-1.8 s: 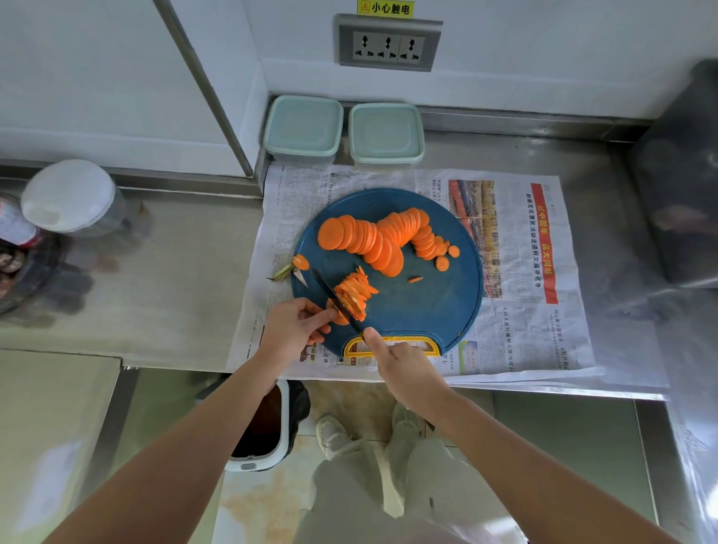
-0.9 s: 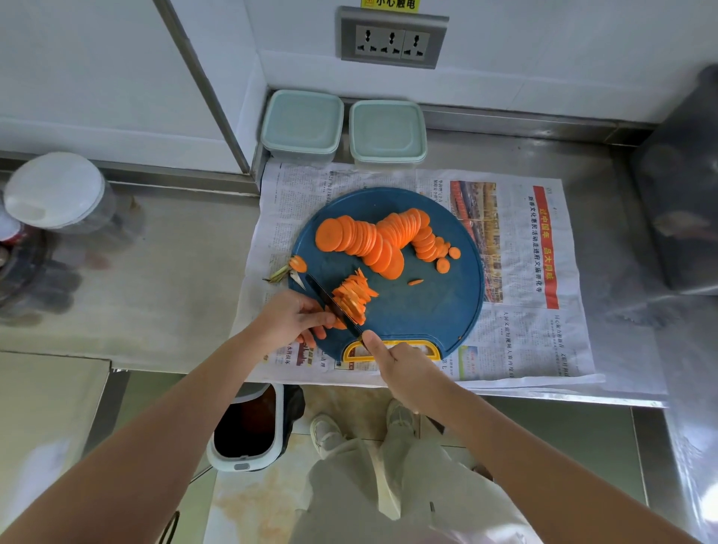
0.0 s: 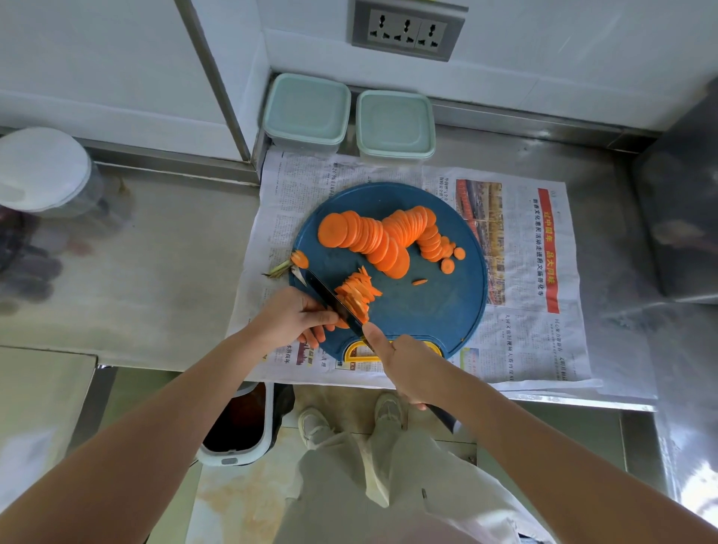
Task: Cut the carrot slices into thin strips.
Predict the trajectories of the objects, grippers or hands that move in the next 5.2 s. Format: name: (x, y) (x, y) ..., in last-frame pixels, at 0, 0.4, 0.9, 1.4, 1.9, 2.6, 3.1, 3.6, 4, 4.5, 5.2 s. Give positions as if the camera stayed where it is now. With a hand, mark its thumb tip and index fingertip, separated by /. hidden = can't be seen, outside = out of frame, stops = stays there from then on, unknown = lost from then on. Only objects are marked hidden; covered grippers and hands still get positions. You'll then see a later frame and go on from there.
black kitchen knife: (346, 314) (336, 316) (340, 314) (354, 311) (339, 323) (343, 326) (351, 319) (349, 313) (349, 321) (351, 331) (352, 331)
bunch of carrot strips: (353, 298) (353, 299) (355, 295) (355, 299) (356, 301) (367, 298) stops
right hand: (365, 327)/(387, 367) (384, 356)/(379, 301) (380, 347)/(381, 317) (370, 334)/(390, 379) (383, 376)/(388, 322) (360, 353)/(377, 382) (386, 375)/(373, 321) (392, 378)/(379, 317) (390, 364)/(396, 336) (370, 348)/(382, 396) (367, 340)/(378, 387)

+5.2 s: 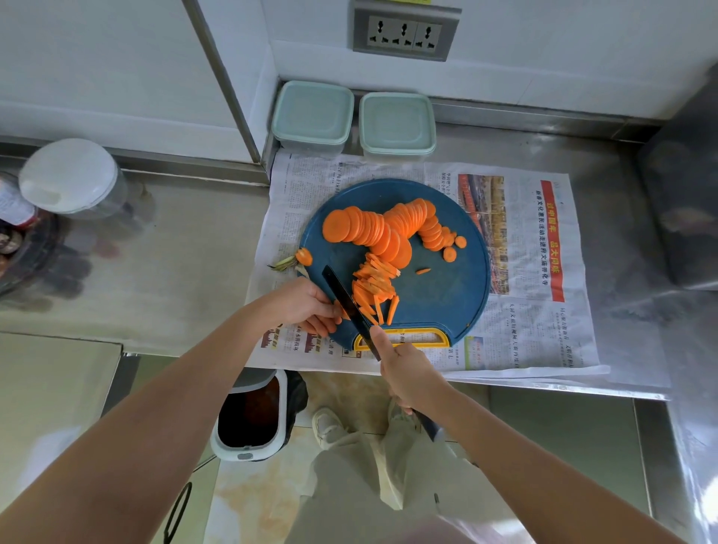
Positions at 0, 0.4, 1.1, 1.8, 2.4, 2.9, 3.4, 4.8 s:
black kitchen knife: (356, 317) (358, 317) (348, 311) (428, 292) (417, 300) (402, 298) (404, 294) (414, 297)
left hand: (344, 310)/(341, 320) (344, 309)/(340, 320) (341, 310)/(339, 322) (405, 309)/(376, 320) (347, 288)/(348, 311) (339, 279)/(344, 263) (333, 280)/(337, 272) (356, 311)/(353, 297)
right hand: (371, 326)/(382, 372) (371, 324)/(383, 369) (377, 339)/(373, 346) (438, 303)/(454, 351) (439, 316)/(457, 361) (423, 314)/(445, 353) (426, 314)/(443, 355) (438, 321)/(451, 363)

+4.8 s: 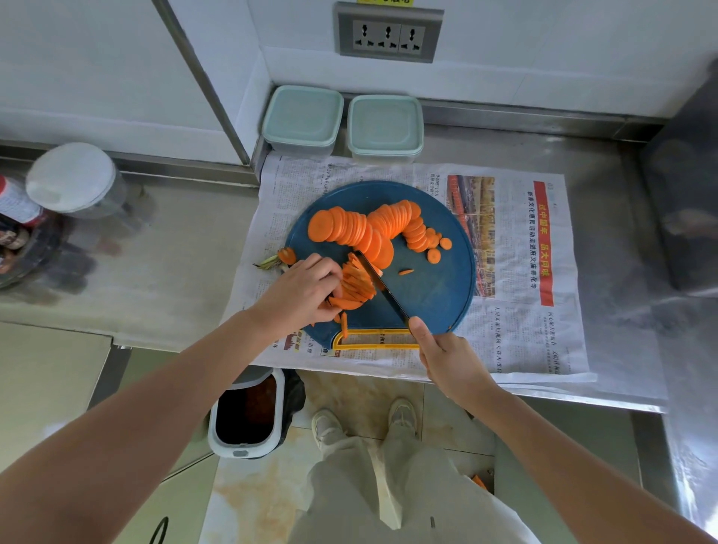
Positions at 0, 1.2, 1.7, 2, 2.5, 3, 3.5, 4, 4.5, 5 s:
black kitchen knife: (389, 297) (369, 300) (370, 286) (372, 286) (365, 288) (352, 299) (353, 296) (355, 298) (353, 297) (360, 291)
left hand: (336, 310)/(332, 296) (310, 298)/(318, 295) (339, 295)/(330, 279) (327, 283)/(324, 265) (317, 289)/(318, 283) (342, 293)/(338, 309) (340, 291)/(339, 305) (340, 293)/(339, 305) (333, 290)/(333, 304) (310, 307)/(318, 279)
right hand: (410, 321)/(427, 365) (395, 312)/(420, 357) (387, 296)/(419, 337) (391, 299)/(423, 340) (384, 301)/(416, 338) (377, 305)/(409, 338) (375, 303)/(407, 337) (395, 313)/(398, 291) (371, 304)/(384, 338) (347, 328)/(386, 340)

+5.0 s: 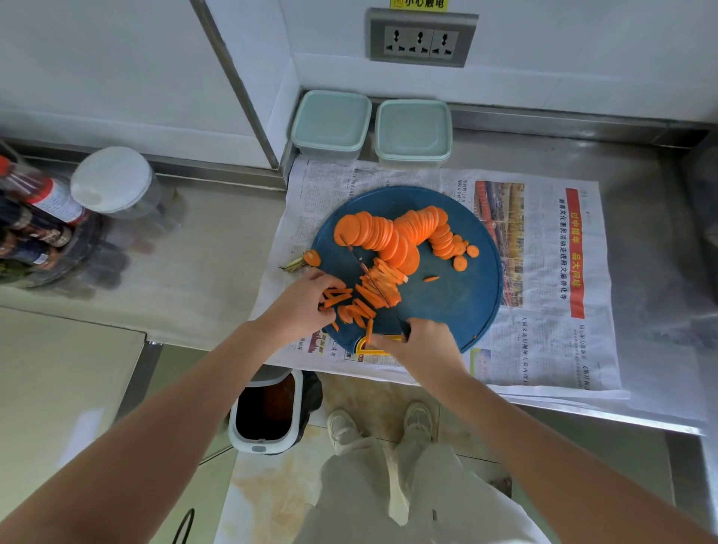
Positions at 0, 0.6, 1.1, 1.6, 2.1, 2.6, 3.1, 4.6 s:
black kitchen knife: (385, 297) (366, 290) (348, 279) (405, 254) (427, 221) (460, 212) (419, 238) (418, 208)
bunch of carrot strips: (362, 297) (354, 310) (354, 311) (366, 297) (376, 282) (373, 291) (371, 291) (372, 283)
left hand: (334, 311)/(343, 284) (327, 326)/(336, 304) (334, 327)/(343, 315) (343, 309)/(343, 279) (384, 287)/(324, 282) (346, 272)/(336, 275) (328, 277)/(325, 276) (389, 262)/(325, 292)
right hand: (371, 334)/(410, 348) (374, 332)/(385, 333) (373, 316)/(381, 315) (425, 297)/(435, 307) (456, 259)/(468, 266) (481, 259)/(502, 264) (438, 279)/(445, 274) (425, 253)/(443, 262)

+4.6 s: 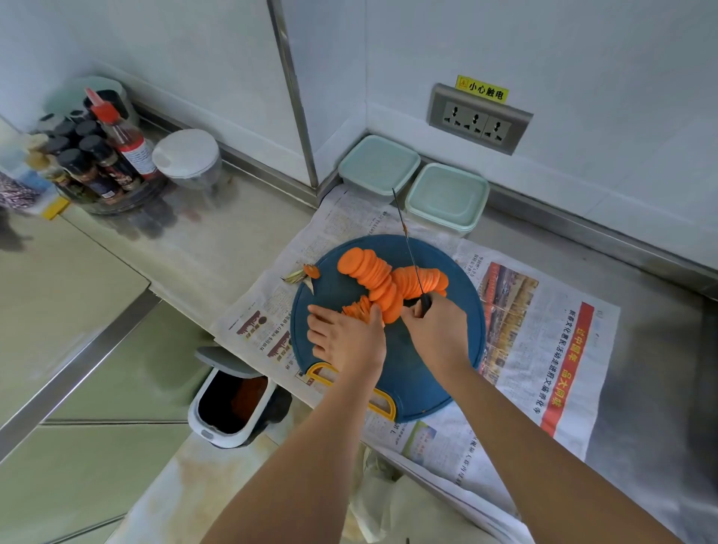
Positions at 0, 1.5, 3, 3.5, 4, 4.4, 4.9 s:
black kitchen knife: (414, 262) (377, 254) (383, 255) (383, 257) (382, 259) (388, 261) (389, 289)
left hand: (374, 303)/(306, 307) (360, 324)/(335, 283) (356, 331)/(350, 315) (360, 320)/(350, 321) (355, 311)/(342, 293) (355, 293)/(349, 298) (349, 322)/(344, 322)
right hand: (407, 307)/(417, 321) (386, 298)/(390, 310) (392, 300)/(398, 314) (394, 301)/(398, 314) (394, 303)/(398, 315) (397, 304)/(403, 318) (398, 329)/(403, 342)

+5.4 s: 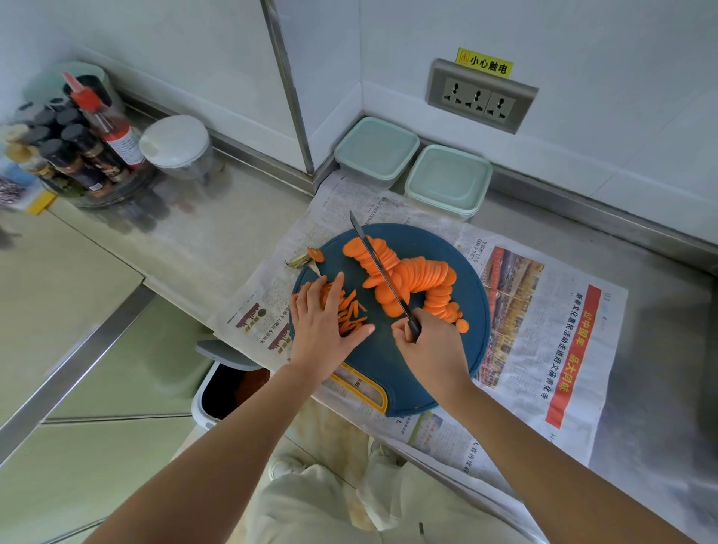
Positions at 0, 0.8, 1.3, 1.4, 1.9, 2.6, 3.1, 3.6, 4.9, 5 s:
black kitchen knife: (389, 283) (385, 285) (383, 289) (382, 289) (374, 319) (373, 314) (368, 301) (354, 308) (357, 317) (356, 316)
left hand: (373, 321)/(338, 275) (363, 316)/(330, 273) (357, 300)/(330, 277) (353, 304)/(332, 278) (351, 335)/(308, 278) (358, 329)/(321, 271) (352, 328)/(330, 275) (354, 332)/(337, 285) (347, 325)/(330, 293) (347, 325)/(330, 293)
right hand: (400, 324)/(405, 337) (398, 327)/(404, 341) (398, 331)/(405, 344) (398, 332)/(405, 345) (373, 340)/(398, 373) (371, 330)/(397, 363) (367, 314)/(387, 350) (350, 320)/(371, 356) (381, 330)/(380, 357) (381, 331)/(379, 346)

